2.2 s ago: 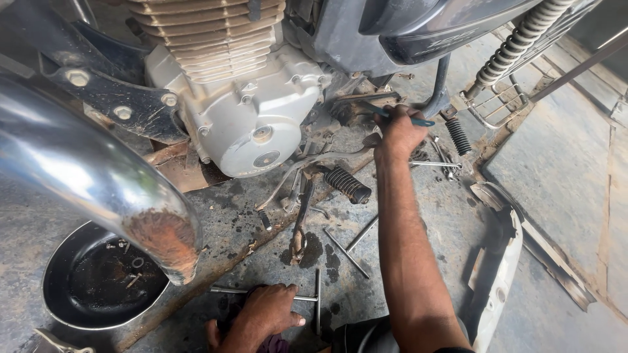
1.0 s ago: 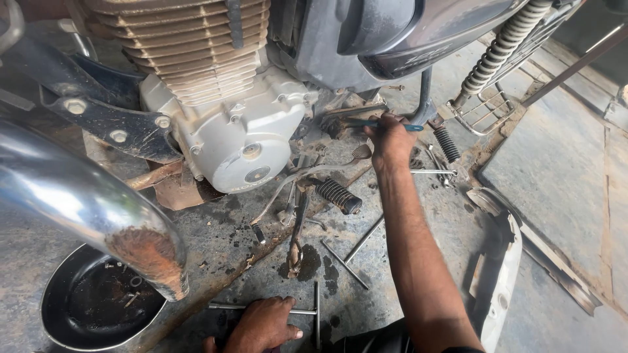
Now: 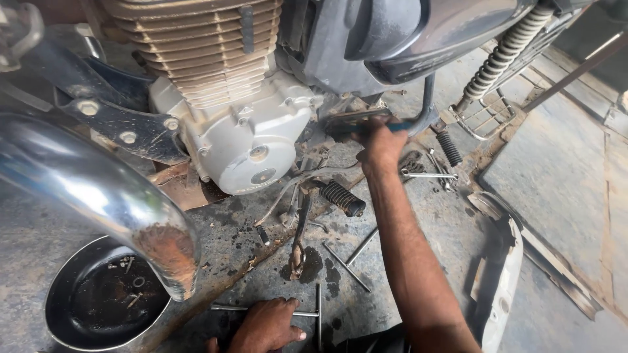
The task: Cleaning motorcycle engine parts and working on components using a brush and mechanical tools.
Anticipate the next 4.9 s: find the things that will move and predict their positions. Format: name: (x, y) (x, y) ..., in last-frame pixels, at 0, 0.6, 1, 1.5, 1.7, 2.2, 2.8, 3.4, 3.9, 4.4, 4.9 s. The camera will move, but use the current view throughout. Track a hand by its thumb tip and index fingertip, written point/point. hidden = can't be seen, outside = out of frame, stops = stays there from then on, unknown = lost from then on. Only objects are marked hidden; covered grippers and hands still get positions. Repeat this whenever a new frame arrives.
teal flat scraper blade: (378, 127) (407, 122) (395, 118) (396, 118) (388, 116) (387, 122) (384, 120) (380, 120) (380, 118) stops
right hand: (380, 118)/(383, 118) (406, 112)/(408, 112) (392, 112)/(397, 110) (388, 113)/(392, 109) (386, 111)/(390, 108) (386, 115)/(388, 114) (380, 116)/(384, 113) (376, 114)/(379, 112) (371, 114)/(378, 109) (363, 111)/(365, 111) (365, 109)/(367, 106)

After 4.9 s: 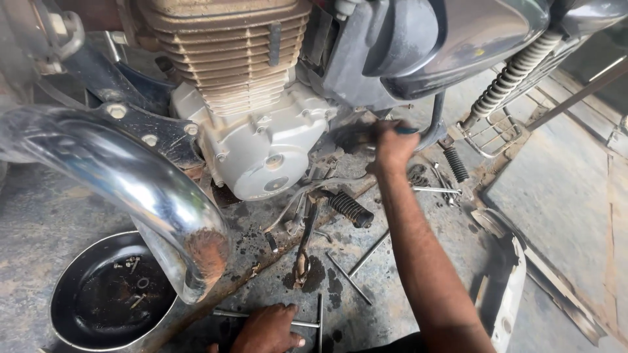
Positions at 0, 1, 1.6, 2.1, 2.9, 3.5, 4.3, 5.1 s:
teal flat scraper blade: (391, 130) (405, 159) (394, 156) (373, 160) (372, 163) (396, 130) (391, 125) (388, 124)
right hand: (376, 124)/(378, 121) (398, 151)/(404, 147) (390, 150)/(393, 149) (369, 159)/(372, 152) (371, 160)/(372, 155) (374, 133)/(375, 135) (371, 137)/(371, 134) (373, 140)/(371, 131)

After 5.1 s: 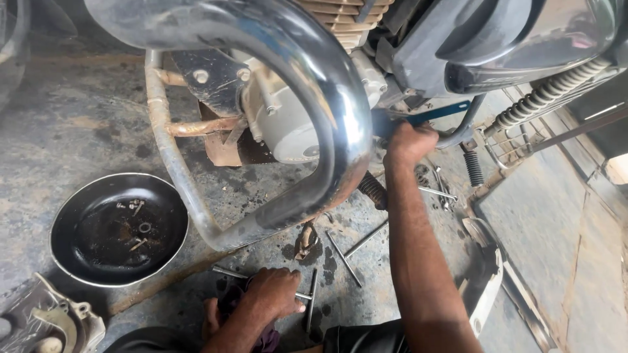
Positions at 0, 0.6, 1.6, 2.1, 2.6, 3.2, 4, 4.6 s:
teal flat scraper blade: (422, 117) (425, 129) (416, 143) (424, 195) (408, 199) (352, 206) (365, 211) (385, 232)
right hand: (403, 129)/(403, 121) (403, 131)/(404, 128) (393, 146)/(398, 141) (417, 186)/(417, 181) (407, 191)/(408, 181) (344, 198)/(347, 197) (358, 201)/(362, 200) (375, 223)/(380, 219)

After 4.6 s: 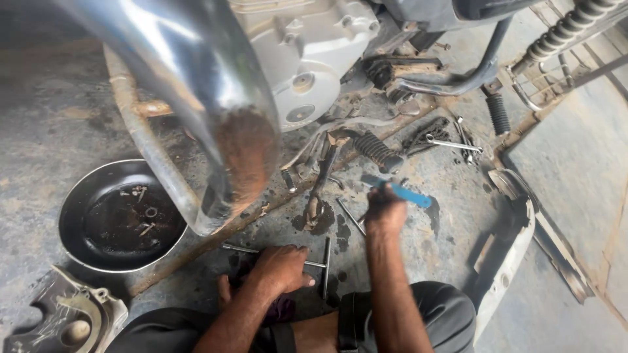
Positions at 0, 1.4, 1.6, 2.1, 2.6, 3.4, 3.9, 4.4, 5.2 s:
teal flat scraper blade: (397, 191) hidden hidden hidden (361, 100) (356, 97) (353, 95) (341, 102) (396, 134)
right hand: (386, 183)/(392, 178) (357, 143)/(359, 138) (357, 139)/(361, 135) (360, 127)/(366, 128) (360, 124)/(364, 119) (367, 128)/(371, 127) (354, 120)/(357, 108) (345, 117)/(352, 95) (390, 130)/(381, 114)

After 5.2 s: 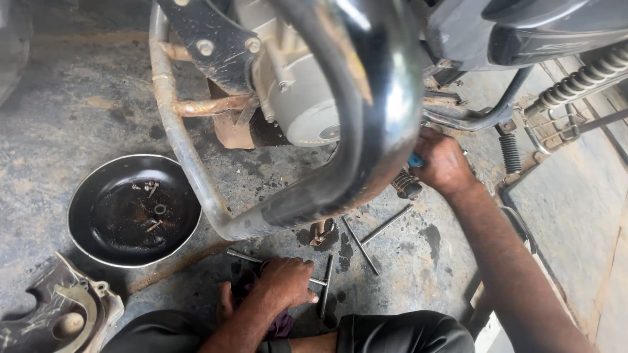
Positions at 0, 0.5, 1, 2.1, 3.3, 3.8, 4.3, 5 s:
teal flat scraper blade: (414, 160) (433, 148) hidden hidden (502, 225) (381, 211) (334, 205) (377, 228)
left hand: (315, 303)/(304, 272) (314, 303)/(304, 270) (315, 303)/(305, 268) (315, 304)/(306, 269) (311, 298)/(304, 263) (309, 299)/(299, 270) (310, 295)/(301, 267) (302, 309)/(297, 273)
right hand: (408, 155)/(402, 139) (407, 138)/(408, 129) (400, 143)/(402, 131) (434, 118)/(433, 99) (503, 233)/(505, 222) (390, 216)/(389, 207) (329, 205)/(330, 196) (392, 240)/(387, 229)

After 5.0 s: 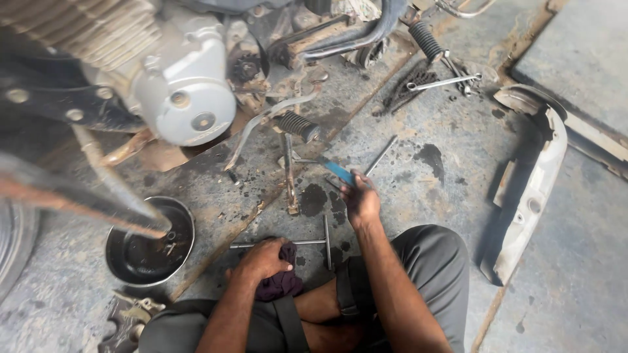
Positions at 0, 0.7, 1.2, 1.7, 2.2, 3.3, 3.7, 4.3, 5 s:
teal flat scraper blade: (339, 173) (313, 209) (261, 233) (219, 143) (213, 147) (223, 136) (208, 150) (287, 176) (234, 136)
left hand: (291, 266)/(283, 239) (290, 275)/(278, 248) (290, 273)/(276, 250) (295, 266)/(283, 247) (295, 264)/(287, 243) (299, 268)/(288, 243) (287, 246)/(278, 229) (227, 175)/(222, 169) (215, 173)/(217, 171)
right hand: (357, 177)/(350, 169) (323, 210)/(321, 202) (275, 239)/(270, 227) (233, 162)/(217, 153) (209, 170)/(211, 166) (210, 169)/(217, 173) (207, 175)/(212, 175) (291, 178)/(286, 170) (262, 157)/(242, 151)

